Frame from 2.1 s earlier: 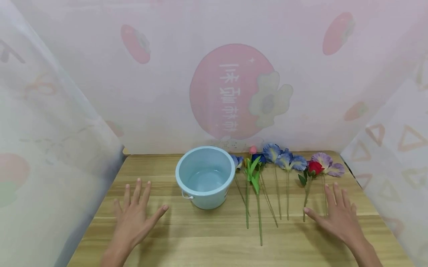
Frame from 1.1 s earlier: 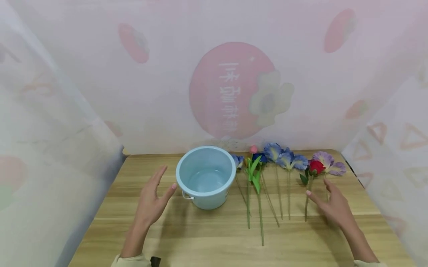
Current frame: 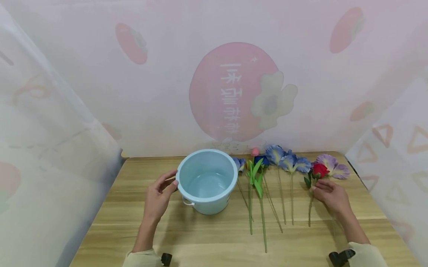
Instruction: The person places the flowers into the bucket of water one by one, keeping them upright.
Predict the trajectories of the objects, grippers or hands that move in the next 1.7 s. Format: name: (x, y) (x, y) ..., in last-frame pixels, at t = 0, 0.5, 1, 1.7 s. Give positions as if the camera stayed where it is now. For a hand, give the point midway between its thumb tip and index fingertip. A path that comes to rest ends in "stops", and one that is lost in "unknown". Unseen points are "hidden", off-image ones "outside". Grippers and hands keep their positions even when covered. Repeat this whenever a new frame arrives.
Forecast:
red rose: (314, 187) (313, 186) (313, 175) (290, 160)
right hand: (305, 183) (305, 184) (302, 174) (280, 159)

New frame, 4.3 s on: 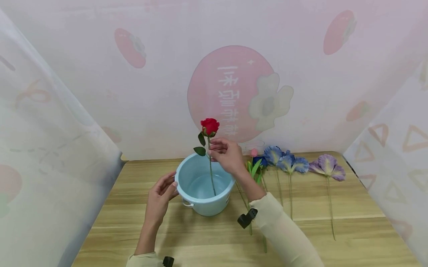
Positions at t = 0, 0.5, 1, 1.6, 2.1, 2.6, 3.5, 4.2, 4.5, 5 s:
red rose: (209, 151) (201, 156) (198, 161) (197, 167) stops
blue rose: (261, 165) (261, 165) (261, 165) (261, 165) (261, 165) (261, 165) (261, 165) (261, 165) (261, 165) (255, 184)
right hand: (201, 147) (193, 154) (190, 161) (191, 163) (198, 157) (225, 155) (258, 166) (260, 177) (258, 180) (255, 184)

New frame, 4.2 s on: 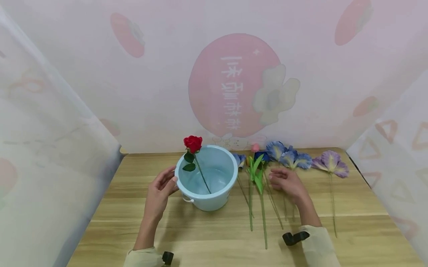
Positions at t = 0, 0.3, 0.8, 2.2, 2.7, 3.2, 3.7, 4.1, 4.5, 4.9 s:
blue rose: (267, 182) (267, 182) (265, 183) (273, 165) (264, 152) (256, 134) (242, 127) (227, 129) (218, 138) (213, 143)
right hand: (262, 173) (259, 177) (257, 180) (263, 164) (254, 152) (246, 136) (232, 128) (218, 130) (209, 137) (204, 144)

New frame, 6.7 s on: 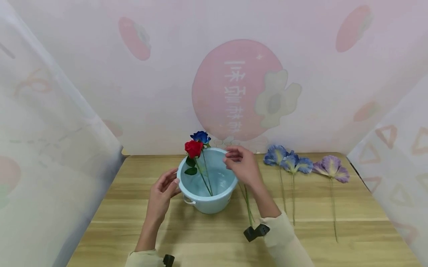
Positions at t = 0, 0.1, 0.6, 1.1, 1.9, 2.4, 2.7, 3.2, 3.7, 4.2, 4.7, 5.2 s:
yellow-orange tulip: (267, 193) (267, 193) (267, 193) (267, 193) (267, 193) (266, 194) (269, 190) (272, 183) (271, 175) (265, 159) (254, 144) (241, 133)
right hand: (217, 154) (220, 154) (246, 156) (258, 167) (259, 182) (256, 187) (259, 184) (262, 176) (262, 168) (256, 153) (247, 138) (233, 127)

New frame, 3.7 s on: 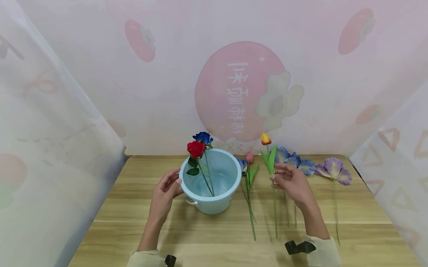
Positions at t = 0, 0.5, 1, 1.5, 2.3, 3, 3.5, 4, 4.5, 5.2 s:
yellow-orange tulip: (272, 176) (267, 160) (256, 145) (243, 133) (226, 142) (219, 154) (217, 156) (217, 159) stops
right hand: (264, 169) (258, 154) (249, 139) (236, 128) (219, 136) (212, 151) (209, 153) (210, 153) (229, 150) (246, 159)

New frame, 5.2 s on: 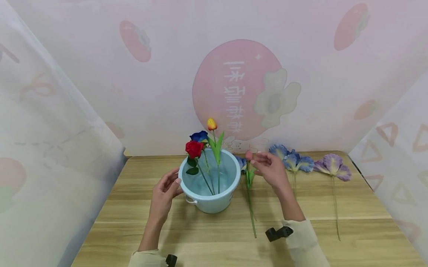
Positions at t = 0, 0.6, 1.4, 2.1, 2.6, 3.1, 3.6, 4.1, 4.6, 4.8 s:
pink tulip: (249, 188) (249, 188) (249, 188) (248, 188) (251, 189) (258, 183) (257, 172) (251, 159) (239, 144) (236, 140)
right hand: (245, 157) (248, 169) (242, 178) (241, 180) (243, 180) (250, 176) (251, 165) (246, 152) (236, 138) (233, 134)

